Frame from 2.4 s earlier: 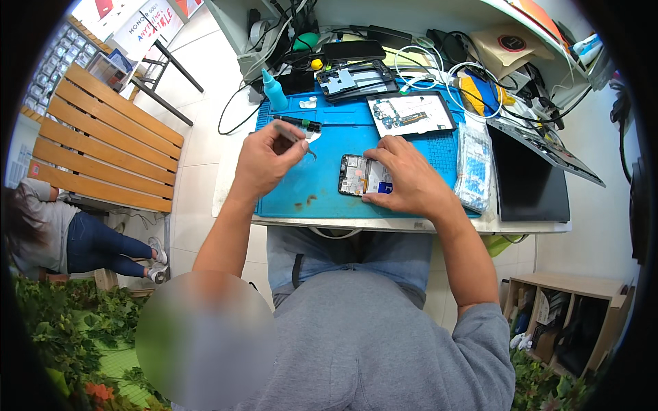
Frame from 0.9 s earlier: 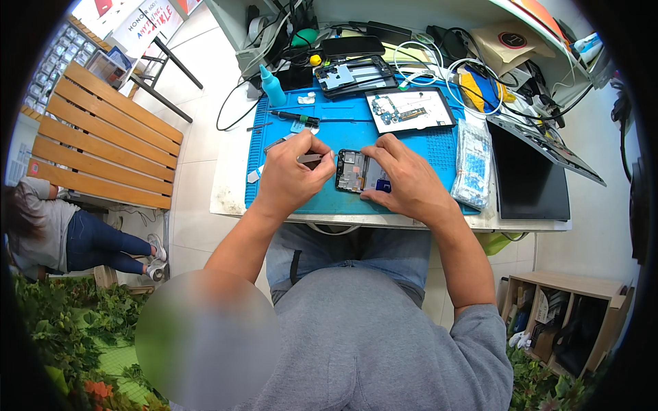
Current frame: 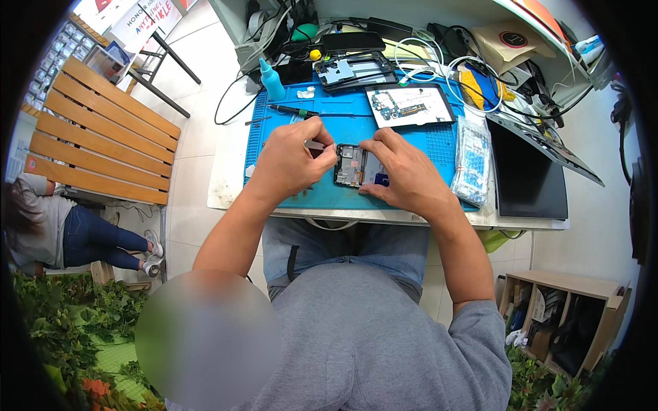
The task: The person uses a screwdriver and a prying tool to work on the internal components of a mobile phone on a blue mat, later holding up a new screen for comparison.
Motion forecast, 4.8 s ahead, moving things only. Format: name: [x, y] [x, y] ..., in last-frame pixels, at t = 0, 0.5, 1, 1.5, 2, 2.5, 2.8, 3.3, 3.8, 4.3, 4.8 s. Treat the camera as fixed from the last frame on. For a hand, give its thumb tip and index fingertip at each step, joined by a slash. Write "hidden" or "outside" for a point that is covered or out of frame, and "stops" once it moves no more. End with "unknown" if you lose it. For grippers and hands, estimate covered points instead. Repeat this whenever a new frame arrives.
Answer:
curved metal tweezers: [317, 146] [317, 135] [317, 131] [321, 127] [315, 132] [312, 140] [319, 133] [313, 153] [308, 160] [304, 160] [301, 157]
right hand: [368, 189]/[364, 146] [367, 187]/[364, 146] [344, 164]/[346, 156] [344, 162]/[345, 159] [345, 163]/[346, 158] [346, 162]/[346, 159] [346, 163]/[347, 156] [342, 163]/[345, 155] [342, 163]/[345, 160] stops

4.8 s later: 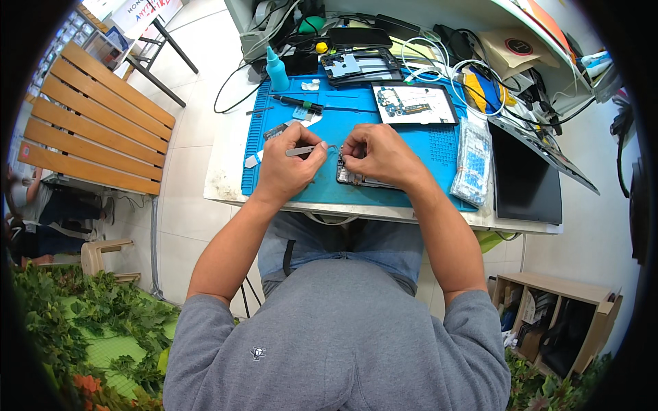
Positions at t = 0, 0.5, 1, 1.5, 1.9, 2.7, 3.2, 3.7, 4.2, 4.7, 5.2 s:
curved metal tweezers: [304, 150] [304, 145] [297, 143] [307, 134] [307, 134] [300, 134] [303, 137] [302, 139] [312, 145] stops
opened phone with battery: [374, 178] [374, 178] [374, 178] [374, 178] [374, 178] [374, 178] [374, 178] [374, 178] [380, 165] stops
tiny phone component: [342, 155] [346, 149] [348, 163] [343, 171] [347, 163] [420, 106] [405, 92] hidden hidden hidden hidden
left hand: [325, 146]/[315, 145] [324, 143]/[315, 141] [302, 148]/[302, 136] [339, 177]/[339, 165] [344, 170]/[345, 161] [309, 141]/[308, 131] [301, 150]/[300, 139] [307, 140]/[306, 131] [314, 150]/[317, 140] [319, 158]/[326, 149] [314, 154]/[324, 147]
right hand: [346, 162]/[348, 156] [353, 158]/[354, 154] [356, 173]/[352, 163] [353, 181]/[347, 171] [357, 173]/[355, 165] [423, 107]/[423, 106] [410, 91]/[408, 89] [380, 144]/[381, 130] [366, 168]/[365, 151] stops

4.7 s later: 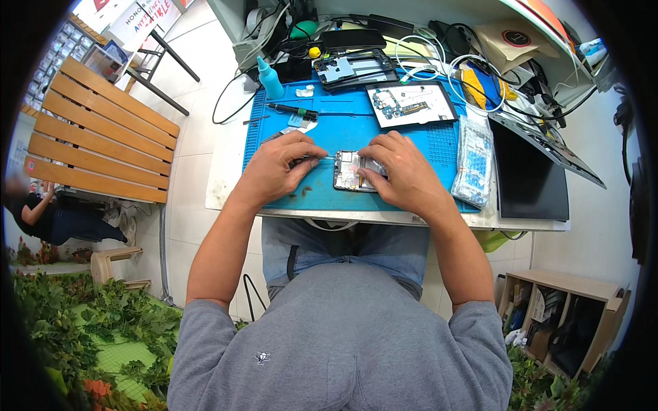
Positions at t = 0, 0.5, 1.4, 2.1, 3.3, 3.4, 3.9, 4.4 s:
curved metal tweezers: [309, 158] [309, 156] [310, 150] [304, 146] hidden hidden hidden [310, 130]
left hand: [317, 164]/[323, 155] [312, 161]/[322, 153] [319, 156]/[322, 151] [312, 151]/[315, 145] [379, 90]/[378, 86] [379, 90]/[378, 86] [376, 84]/[375, 80] [316, 135]/[318, 126]
right hand: [364, 173]/[365, 158] [364, 174]/[366, 159] [363, 172]/[363, 158] [359, 163]/[358, 154] [423, 115]/[401, 97] [420, 113]/[399, 98] [416, 113]/[398, 101] [390, 175]/[388, 144]

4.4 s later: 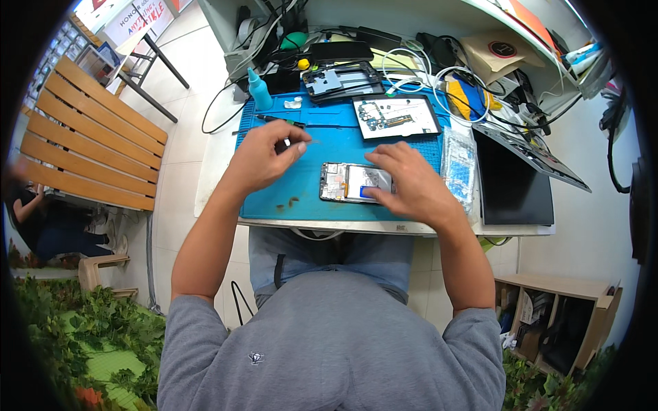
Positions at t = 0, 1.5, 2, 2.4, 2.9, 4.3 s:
curved metal tweezers: [297, 142] [295, 179] [290, 171] stops
left hand: [303, 146]/[305, 137] [301, 184]/[304, 175] [296, 174]/[297, 165] [295, 173]/[295, 164] [295, 173]/[295, 165] [306, 170]/[308, 152]
right hand: [374, 185]/[372, 155] [375, 205]/[374, 164] [378, 200]/[375, 164] [379, 193]/[377, 161] [381, 186]/[378, 158] [441, 182]/[476, 171]

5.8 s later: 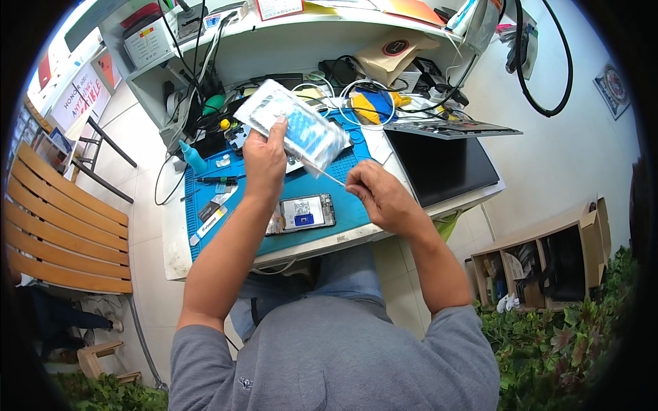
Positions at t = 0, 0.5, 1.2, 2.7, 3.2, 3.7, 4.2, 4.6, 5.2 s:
replacement phone screen: [294, 126] [317, 128] [356, 152] [361, 173] [356, 174] [323, 189] [316, 194] [313, 196] [293, 179]
bubble wrap sleeve: [294, 126] [317, 128] [356, 152] [363, 170] [356, 172] [320, 188] [313, 194] [310, 197] [289, 180]
white wrapped flat package: [286, 119] [311, 119] [330, 134] hidden hidden hidden hidden hidden hidden
rubber band: [331, 177] [392, 171] hidden [395, 175] stops
left hand: [279, 117]/[284, 111] [309, 115]/[311, 116] [336, 133]/[343, 138] [356, 27]/[352, 24] [347, 87]/[355, 83] [279, 159]/[285, 157] [267, 179]/[270, 165] [267, 184]/[274, 178] [253, 177]/[260, 177]
right hand: [351, 190]/[354, 184] [400, 171]/[401, 165] [362, 169]/[364, 158] [375, 182]/[373, 173] [371, 177]/[365, 174] [338, 178]/[334, 181] [324, 181]/[324, 185] [323, 178]/[322, 183] [340, 154]/[333, 163]

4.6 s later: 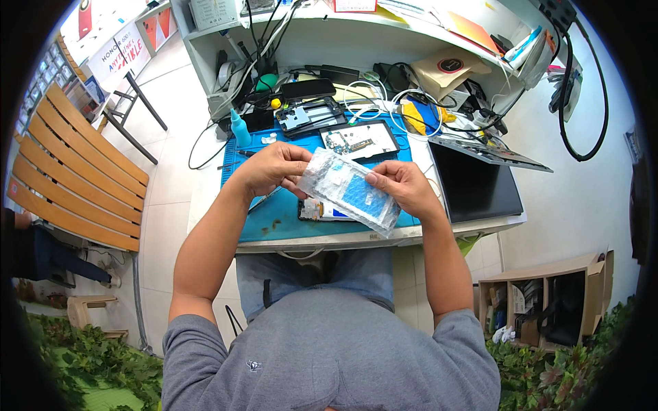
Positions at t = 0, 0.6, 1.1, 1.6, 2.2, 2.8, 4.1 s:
replacement phone screen: [352, 191] [333, 170] [348, 162] [348, 166] [330, 166] [317, 166] [327, 178]
bubble wrap sleeve: [351, 191] [331, 170] [350, 161] [356, 164] [370, 166] [391, 177] [391, 177]
left hand: [312, 170]/[319, 166] [297, 160]/[304, 162] [306, 169]/[309, 163] [304, 177]/[303, 169] [292, 164]/[290, 168] [276, 164]/[278, 166] [286, 171]/[288, 176]
right hand: [369, 176]/[365, 180] [386, 156]/[377, 163] [401, 149]/[372, 156] [403, 158]/[385, 146] [413, 149]/[409, 158] [371, 185]/[379, 157] [369, 170]/[366, 173]

